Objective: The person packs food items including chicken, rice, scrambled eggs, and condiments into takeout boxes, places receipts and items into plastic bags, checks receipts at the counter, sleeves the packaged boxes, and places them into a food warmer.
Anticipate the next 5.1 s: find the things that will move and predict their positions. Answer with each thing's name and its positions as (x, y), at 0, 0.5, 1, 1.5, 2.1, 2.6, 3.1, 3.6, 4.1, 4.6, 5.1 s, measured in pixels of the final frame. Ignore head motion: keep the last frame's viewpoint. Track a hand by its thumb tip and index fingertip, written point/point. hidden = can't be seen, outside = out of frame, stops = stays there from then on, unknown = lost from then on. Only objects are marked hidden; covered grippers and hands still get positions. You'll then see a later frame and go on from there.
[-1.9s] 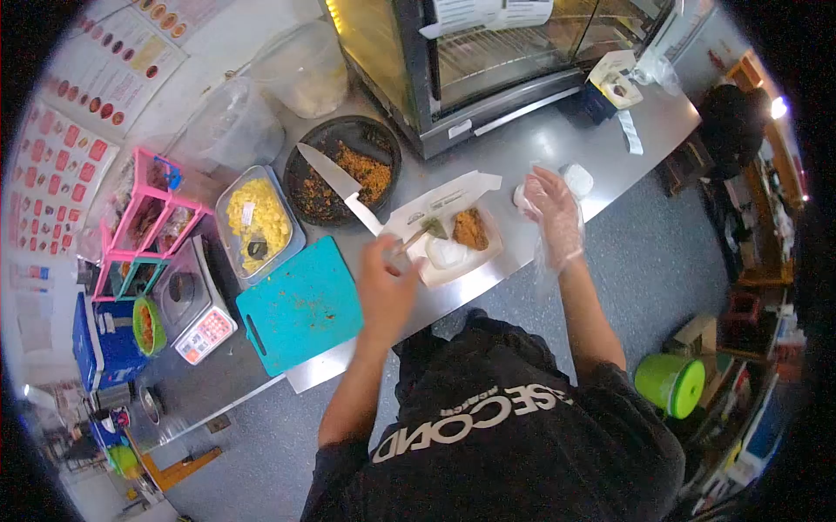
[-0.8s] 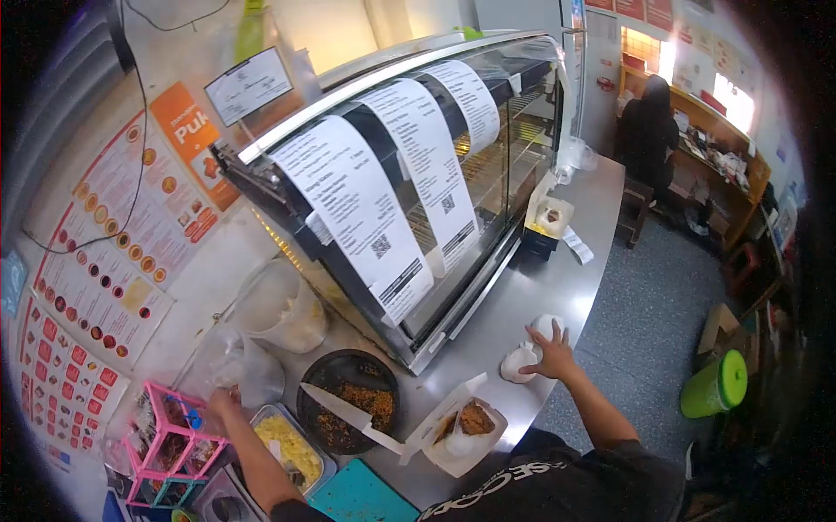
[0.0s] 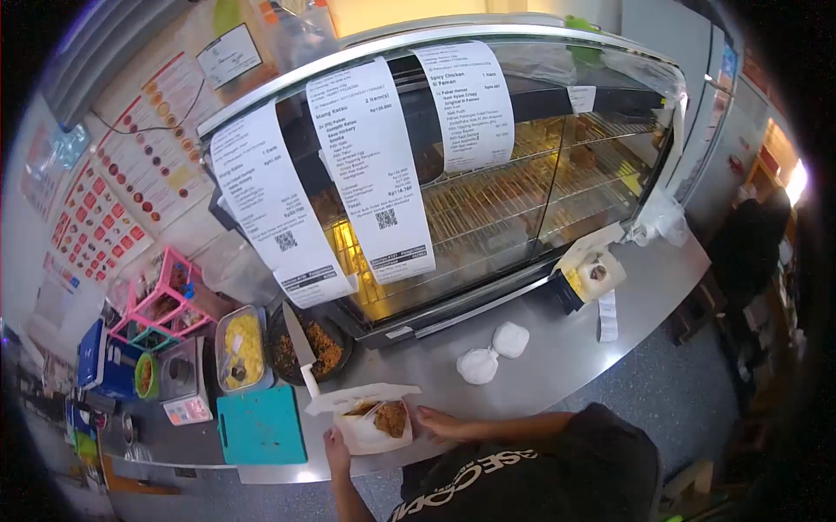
takeout box of fried chicken and rice: (374, 422) (386, 413) (388, 414) (372, 419) (623, 337) (653, 248) (650, 250) (650, 250) (650, 250) (654, 250) (662, 244)
order receipt with QR code: (470, 104) (470, 104) (470, 104) (479, 174) (692, 370) (683, 273) (672, 274) stops
left hand: (332, 433)/(342, 436) (354, 425)/(363, 428) (349, 421)/(367, 407) (326, 433)/(345, 413) (605, 332)/(605, 325) (645, 245)/(643, 247) (661, 258)/(647, 253) (676, 286)/(668, 275) (672, 276)/(664, 267) (647, 259)/(642, 255) (653, 239)/(644, 252)
right hand: (417, 419)/(416, 414) (415, 402)/(417, 392) (426, 403)/(422, 389) (494, 214)/(534, 152) (694, 377)/(694, 367) (685, 278)/(684, 265) (680, 281)/(677, 272) (671, 260)/(676, 247) (679, 236)/(680, 222) (667, 238)/(662, 232) (670, 226)/(667, 233)

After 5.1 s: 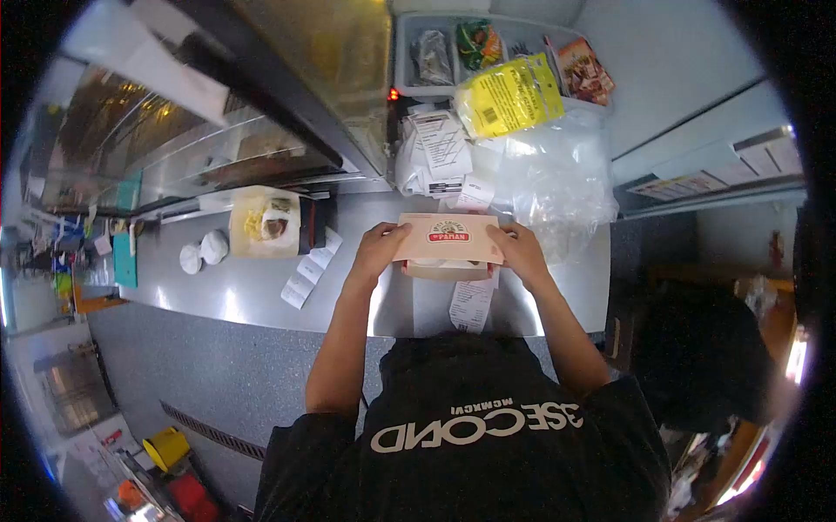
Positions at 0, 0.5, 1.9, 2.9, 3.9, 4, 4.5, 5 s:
takeout box of fried chicken and rice: (449, 244) (452, 251) (436, 255) (466, 256) stops
strip of order labels: (310, 270) (310, 270) (318, 259) (379, 321) (443, 283) (444, 286) (457, 279) (456, 288)
left hand: (410, 227)/(402, 234) (407, 245)/(405, 248) (306, 282)/(287, 275) (364, 296)/(369, 287) (428, 253)/(438, 247) (424, 256)/(436, 249) (435, 274)/(450, 266) (446, 288)/(449, 276)
right hand: (490, 227)/(494, 232) (491, 237)/(493, 239) (476, 279)/(465, 267) (381, 343)/(391, 322) (460, 339)/(459, 321) (460, 343)/(459, 326) (459, 298)/(467, 274) (460, 305)/(464, 295)

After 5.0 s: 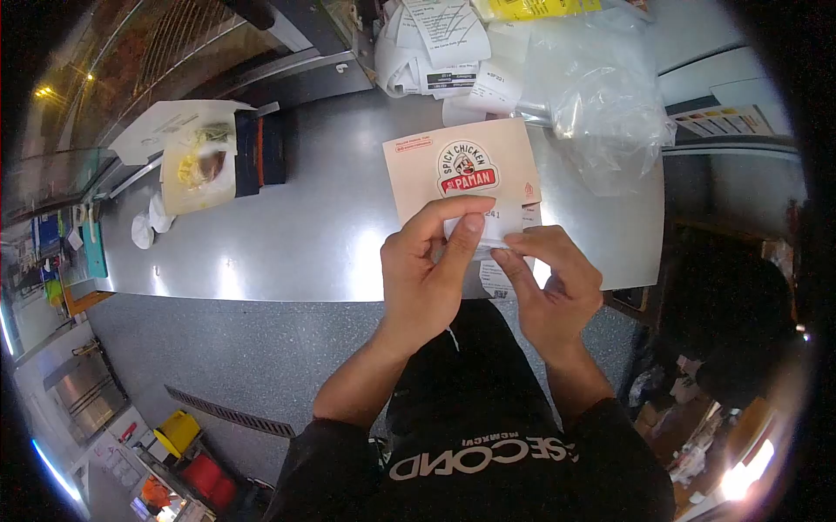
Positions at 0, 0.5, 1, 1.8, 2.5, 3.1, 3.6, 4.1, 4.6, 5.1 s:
takeout box of fried chicken and rice: (462, 170) (462, 170) (487, 161) (481, 152) (485, 189) stops
strip of order labels: (486, 224) (258, 178) (335, 144) stops
small white label sticker: hidden hidden (525, 191) (496, 187) stops
clear plastic bag: hidden hidden hidden hidden (622, 91) (628, 129) (672, 118) hidden hidden (337, 251)
left hand: (475, 224)/(479, 203) (277, 187)/(283, 173) (465, 208)/(489, 142) (452, 195)/(466, 122) (627, 172)/(622, 136) (606, 89)/(582, 47) (689, 112)/(665, 25) (659, 57)/(639, 14) unknown
right hand: (500, 256)/(511, 237) (506, 259)/(530, 229) (533, 205)/(558, 192) (544, 196)/(558, 162) (641, 98)/(628, 81) (637, 105)/(632, 99) (671, 75)/(670, 68) unknown

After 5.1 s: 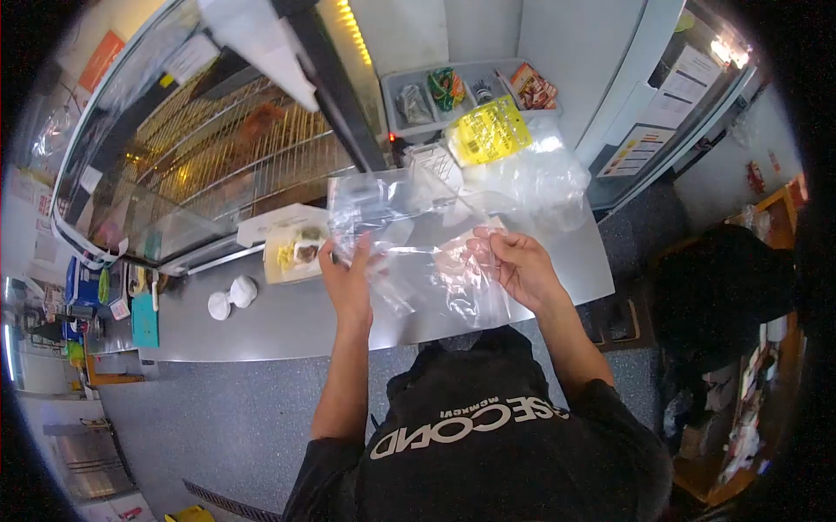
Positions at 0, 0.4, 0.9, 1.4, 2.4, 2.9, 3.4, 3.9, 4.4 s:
clear plastic bag: (418, 248) (404, 347) (405, 256) (407, 253) (457, 263) (409, 265) (380, 265) (577, 264) (496, 253)
left hand: (364, 242)/(351, 237) (413, 310)/(399, 306) (342, 270)/(335, 265) (353, 265)/(347, 278) (380, 332)/(402, 315) (335, 244)/(345, 257) (367, 232)/(382, 243) (481, 244)/(472, 207) (418, 231)/(407, 222)
right hand: (492, 242)/(480, 238) (401, 320)/(403, 310) (481, 233)/(483, 224) (453, 220)/(480, 233) (540, 198)/(559, 228) (494, 215)/(479, 254) (451, 304)/(452, 271) (633, 309)/(644, 311) (570, 271)/(568, 251)

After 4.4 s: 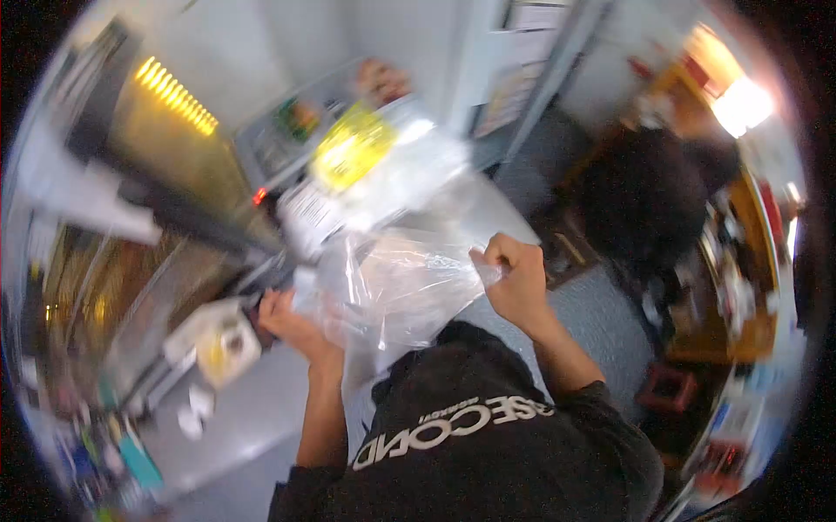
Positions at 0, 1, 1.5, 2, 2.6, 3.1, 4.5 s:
takeout box of fried chicken and rice: (398, 268) (377, 241) (343, 296) (375, 296) (386, 275) stops
order receipt with QR code: (418, 316) (418, 316) (418, 316) (418, 316) (418, 316) (462, 228) (332, 161)
clear plastic bag: (392, 287) (359, 305) (343, 292) (373, 267) (360, 253) (376, 254) (365, 196)
left hand: (310, 298)/(295, 295) (309, 286)/(312, 286) (278, 314)/(287, 312) (295, 254)/(300, 253) (267, 248)/(261, 229) (286, 264)/(289, 257) (287, 213)/(291, 213)
right hand: (475, 268)/(465, 249) (422, 244)/(342, 212) (372, 311)/(325, 279) (396, 305)/(354, 280) (421, 292)/(392, 273) (461, 226)/(470, 219) (381, 72)/(384, 69)

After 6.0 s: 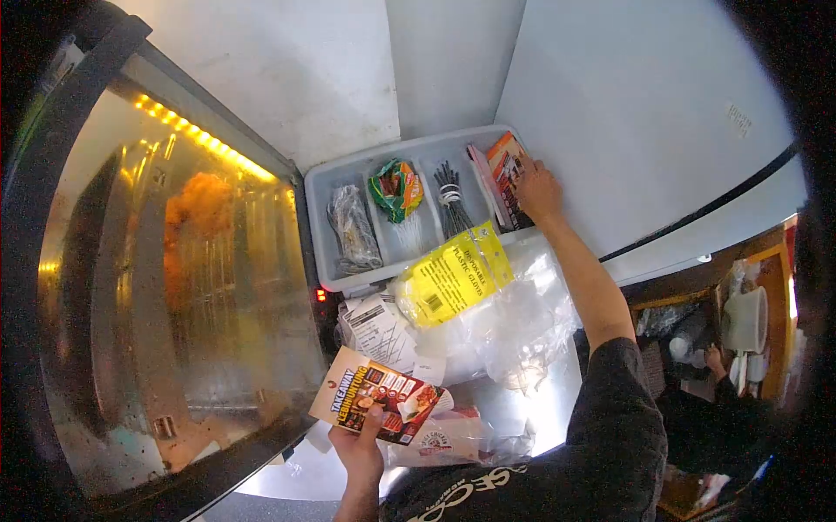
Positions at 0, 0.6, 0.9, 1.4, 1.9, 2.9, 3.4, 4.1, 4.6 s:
clear plastic bag: (457, 441) (459, 441) (460, 447) (447, 457) outside outside outside (424, 520) outside
tan takeaway promo flyer: (375, 397) (373, 399) (376, 403) (354, 393) (404, 507) (418, 491) stops
orange promo flyer: (509, 166) (513, 159) (522, 149) (392, 418) (388, 511) (426, 507) hidden hidden hidden
left hand: (376, 405)/(367, 397) (375, 410)/(360, 398) (376, 414)/(365, 402) (391, 433)/(380, 413) outside/(323, 493) outside/(382, 509) outside/(364, 521) outside/(355, 521) outside
right hand: (518, 178)/(527, 164) (529, 169)/(534, 164) (537, 156)/(539, 161) (419, 398)/(400, 373) (408, 500)/(403, 489) (432, 493)/(424, 478) (483, 493)/(463, 465) (491, 494)/(467, 486) (444, 408)/(441, 399)

